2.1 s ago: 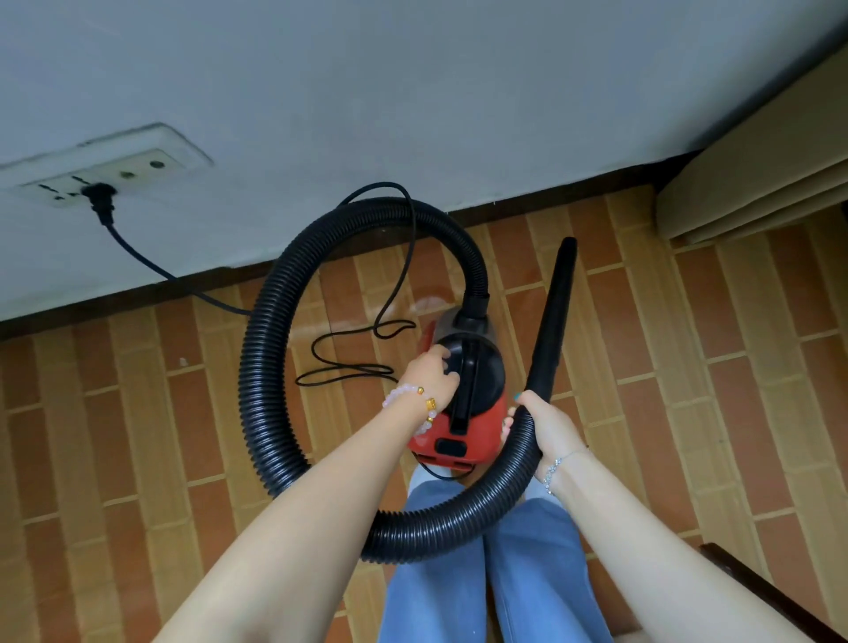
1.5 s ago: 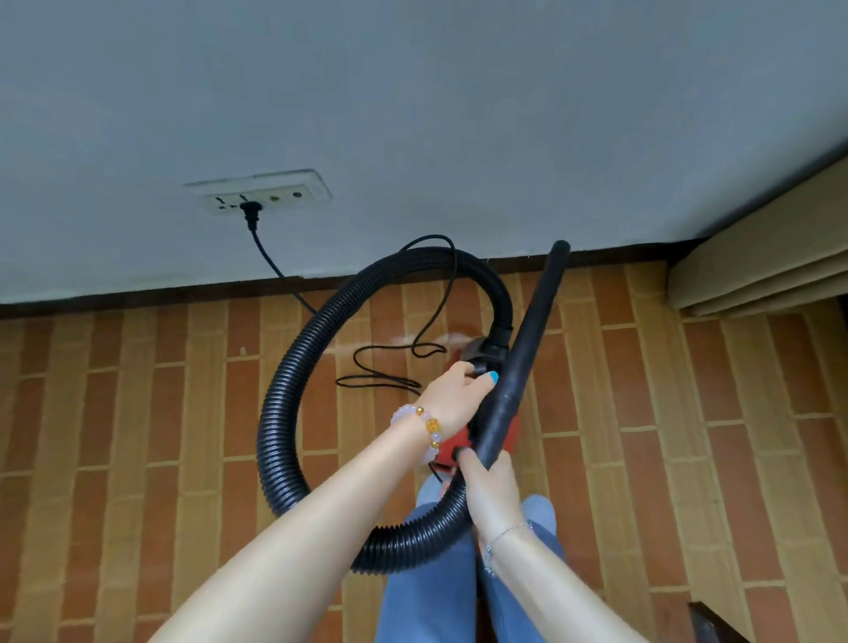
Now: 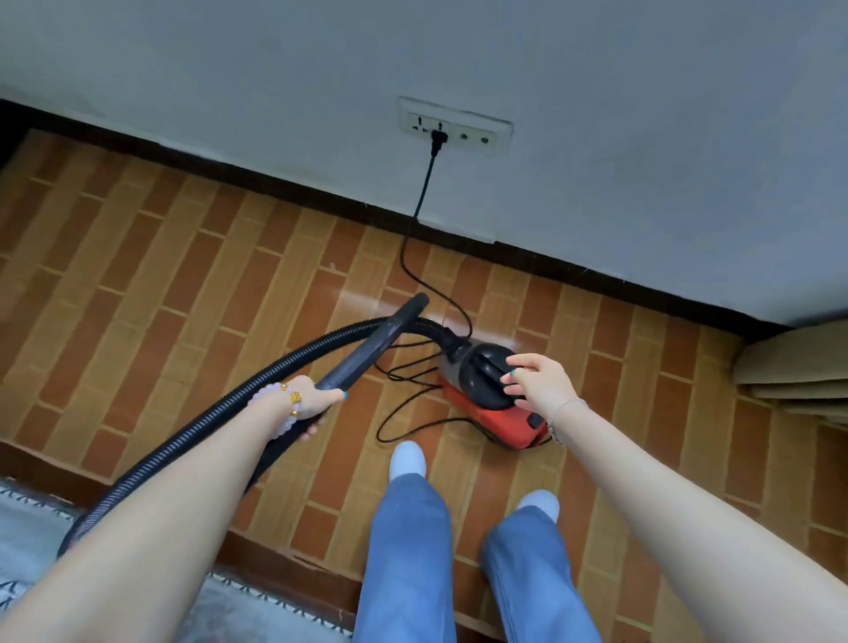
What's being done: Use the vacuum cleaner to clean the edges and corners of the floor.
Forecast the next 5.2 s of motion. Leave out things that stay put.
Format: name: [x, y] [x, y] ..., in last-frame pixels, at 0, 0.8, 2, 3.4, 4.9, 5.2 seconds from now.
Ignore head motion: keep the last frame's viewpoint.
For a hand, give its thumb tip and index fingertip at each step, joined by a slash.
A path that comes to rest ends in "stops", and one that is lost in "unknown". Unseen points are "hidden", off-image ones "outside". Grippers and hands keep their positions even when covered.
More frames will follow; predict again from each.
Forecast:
black vacuum hose with crevice nozzle: [315, 400] [352, 287] [501, 279] outside outside outside
left hand: [342, 397]/[319, 416] [359, 301]/[351, 301] [402, 253]/[412, 235] outside outside outside
right hand: [518, 378]/[504, 364] [475, 261]/[470, 243] [538, 312]/[546, 304] outside outside outside

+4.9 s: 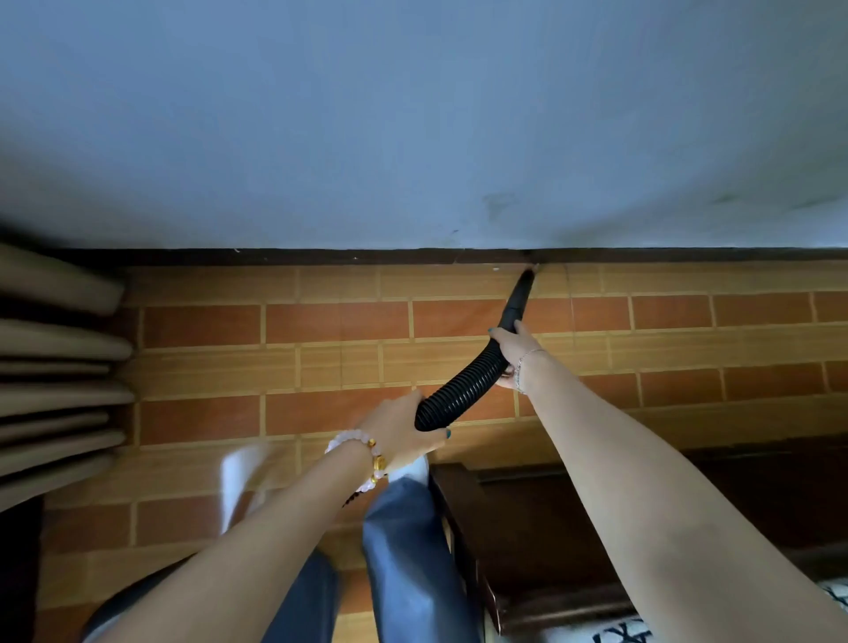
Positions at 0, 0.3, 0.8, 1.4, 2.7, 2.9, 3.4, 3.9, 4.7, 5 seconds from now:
black vacuum hose with crevice nozzle: [482, 370] [510, 360] [473, 385] [443, 418] [581, 288] [580, 274] [653, 284] [775, 305] [829, 301] [830, 311]
left hand: [445, 431]/[435, 417] [481, 413]/[467, 401] [438, 467]/[425, 445] [391, 489]/[382, 486] [542, 332]/[547, 320] [541, 312]/[544, 299] [631, 316]/[622, 304] [763, 337]/[765, 326] [834, 325]/[813, 318] [842, 336]/[833, 330]
right hand: [489, 335]/[511, 321] [515, 326]/[541, 318] [469, 352]/[488, 332] [447, 375]/[457, 362] [602, 264]/[593, 274] [599, 247]/[587, 261] [670, 262]/[651, 269] [782, 283]/[758, 290] [845, 283]/[826, 285] [836, 287]/[815, 294]

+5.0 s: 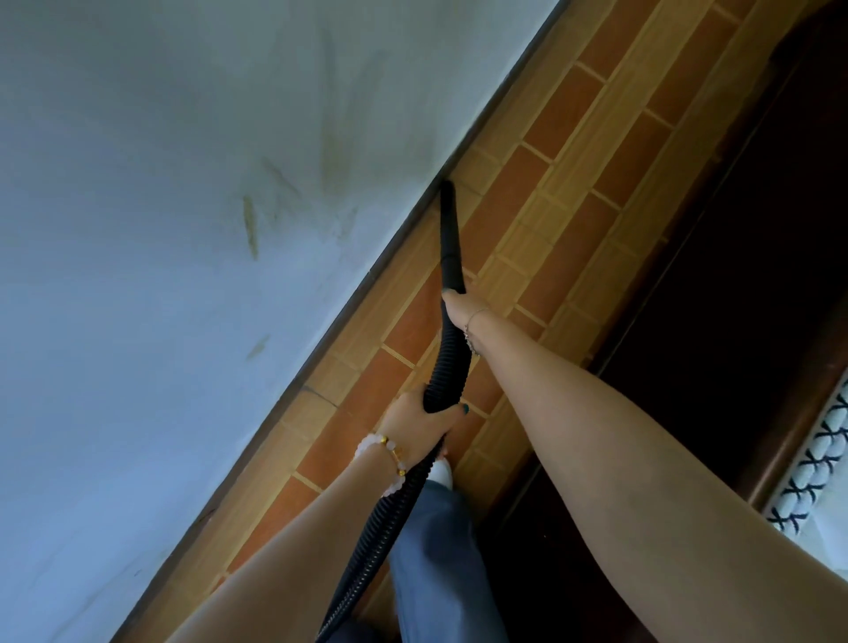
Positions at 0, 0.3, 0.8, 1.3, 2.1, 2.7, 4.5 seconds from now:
black vacuum hose with crevice nozzle: [453, 345] [429, 381] [365, 498] outside outside outside outside
left hand: [461, 409]/[449, 410] [431, 460]/[426, 459] [365, 615]/[364, 587] outside outside outside outside
right hand: [447, 292]/[453, 289] [423, 324]/[432, 319] [353, 428]/[376, 416] [242, 590]/[272, 577] outside outside outside

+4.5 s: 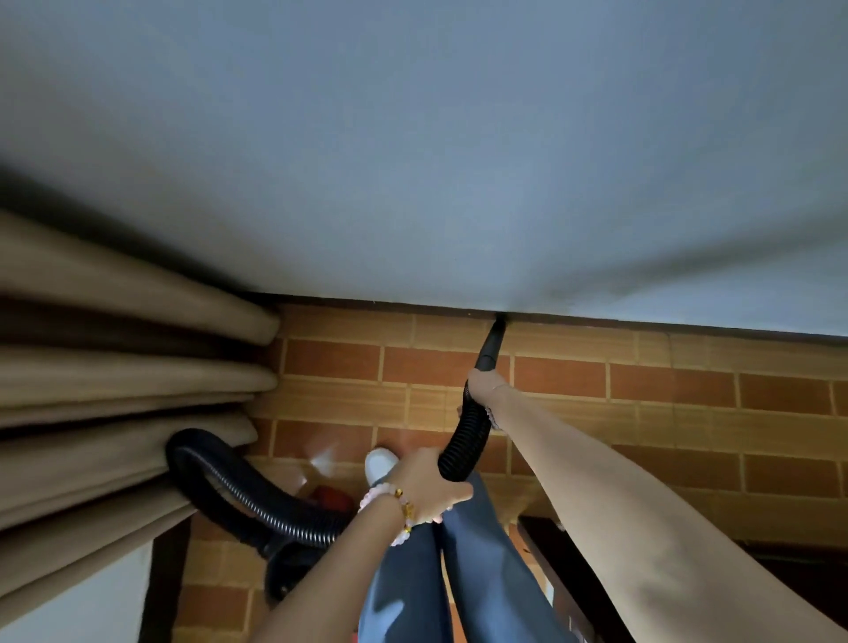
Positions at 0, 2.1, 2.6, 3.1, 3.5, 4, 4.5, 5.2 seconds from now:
black vacuum hose with crevice nozzle: [474, 420] [234, 506] [264, 497] [260, 458] [269, 464] [326, 545] outside outside
left hand: [458, 489]/[449, 486] [260, 558]/[254, 567] [280, 553]/[275, 562] [284, 498]/[278, 511] [286, 499]/[285, 517] [343, 617]/[336, 629] outside outside

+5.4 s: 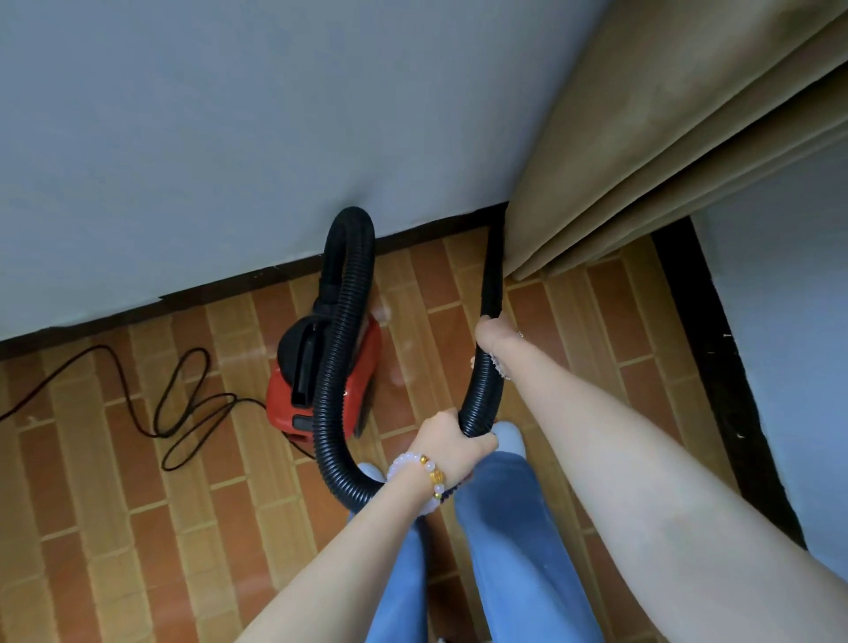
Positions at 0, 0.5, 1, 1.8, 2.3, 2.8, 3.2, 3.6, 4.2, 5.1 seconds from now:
black vacuum hose with crevice nozzle: [485, 379] [516, 365] [493, 337] [609, 293] [627, 313] [533, 374] [438, 418] [390, 439] [354, 451] [259, 627]
left hand: [491, 438]/[480, 435] [525, 419]/[516, 418] [502, 381]/[492, 384] [630, 344]/[604, 339] [638, 379]/[618, 365] [542, 473]/[523, 453] [434, 532]/[422, 512] [383, 555]/[368, 542] [328, 580]/[311, 567] outside
right hand: [483, 316]/[489, 316] [518, 308]/[520, 317] [501, 290]/[501, 292] [601, 256]/[594, 270] [612, 264]/[604, 283] [514, 309]/[518, 320] [418, 352]/[431, 355] [369, 372]/[380, 373] [341, 376]/[359, 380] [223, 441]/[252, 440]

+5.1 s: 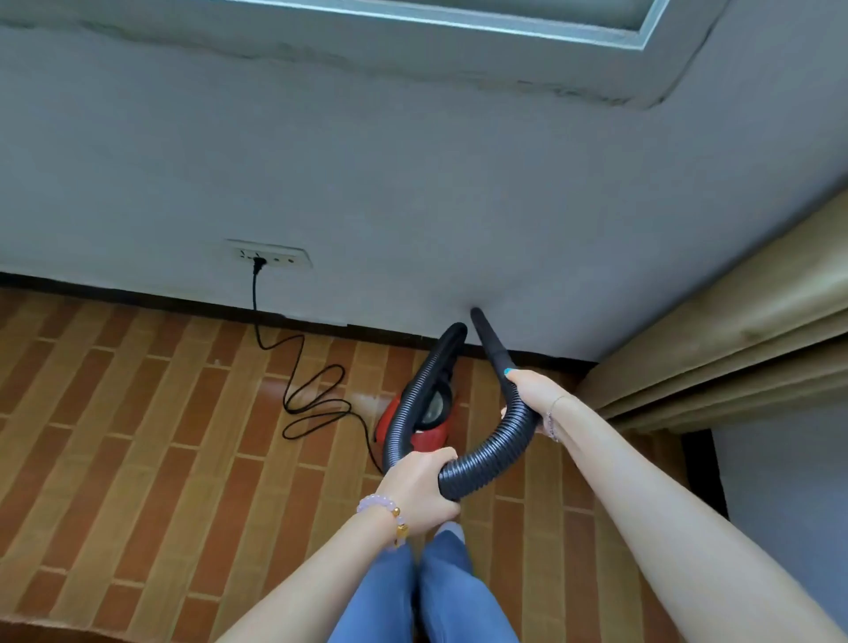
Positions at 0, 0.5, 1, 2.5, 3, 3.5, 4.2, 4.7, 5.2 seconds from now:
black vacuum hose with crevice nozzle: [518, 422] [420, 365] [274, 342] [288, 371] [288, 376] [241, 380] [219, 376] [280, 385] [284, 395]
left hand: [452, 497]/[448, 486] [392, 445]/[381, 438] [256, 397]/[245, 385] [291, 399]/[290, 389] [280, 393]/[277, 389] [230, 401]/[225, 398] [212, 399]/[211, 398] [268, 411]/[265, 406] [275, 424]/[267, 417]
right hand: [507, 373]/[505, 381] [417, 329]/[421, 338] [288, 305]/[328, 309] unknown

